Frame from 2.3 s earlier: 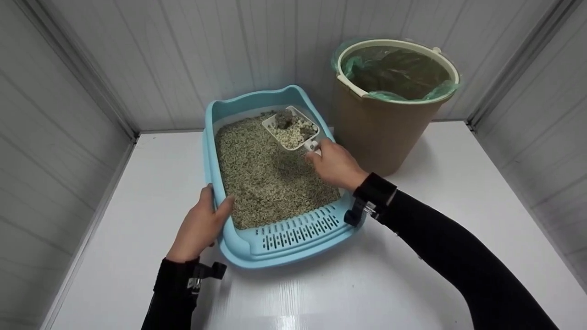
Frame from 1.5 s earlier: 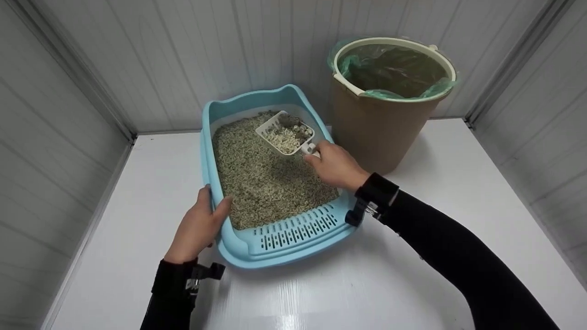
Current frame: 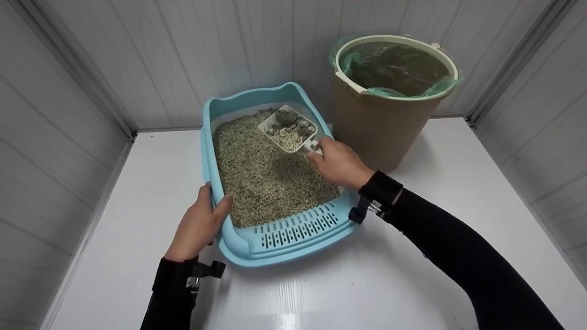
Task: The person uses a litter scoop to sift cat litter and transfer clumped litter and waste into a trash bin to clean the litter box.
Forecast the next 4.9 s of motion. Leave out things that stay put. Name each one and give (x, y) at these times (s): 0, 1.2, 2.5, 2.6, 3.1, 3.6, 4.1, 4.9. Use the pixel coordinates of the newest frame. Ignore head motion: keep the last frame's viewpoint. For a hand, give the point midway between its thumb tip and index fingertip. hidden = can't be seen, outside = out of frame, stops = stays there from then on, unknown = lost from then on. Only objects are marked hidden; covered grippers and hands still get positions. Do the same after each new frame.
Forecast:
gray litter clumps: (292, 123) (293, 128) (295, 132) (295, 131) (294, 135) (301, 128) (299, 130) (299, 133)
right hand: (310, 151) (313, 152) (313, 154) (313, 153) (316, 151) (317, 154) (320, 150) (322, 152)

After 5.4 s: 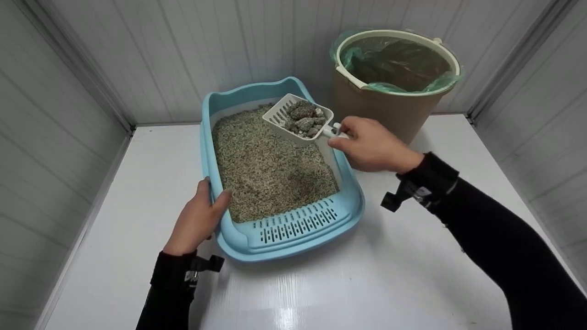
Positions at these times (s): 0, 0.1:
white slotted litter scoop: (303, 121) (315, 108)
gray litter clumps: (305, 117) (316, 103)
right hand: (334, 137) (348, 125)

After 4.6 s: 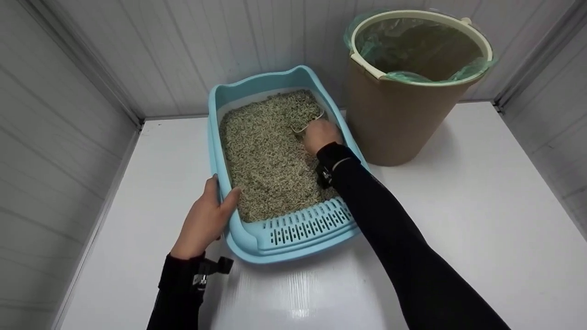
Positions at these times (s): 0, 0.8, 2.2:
white slotted litter scoop: (307, 121) (299, 114) (286, 112)

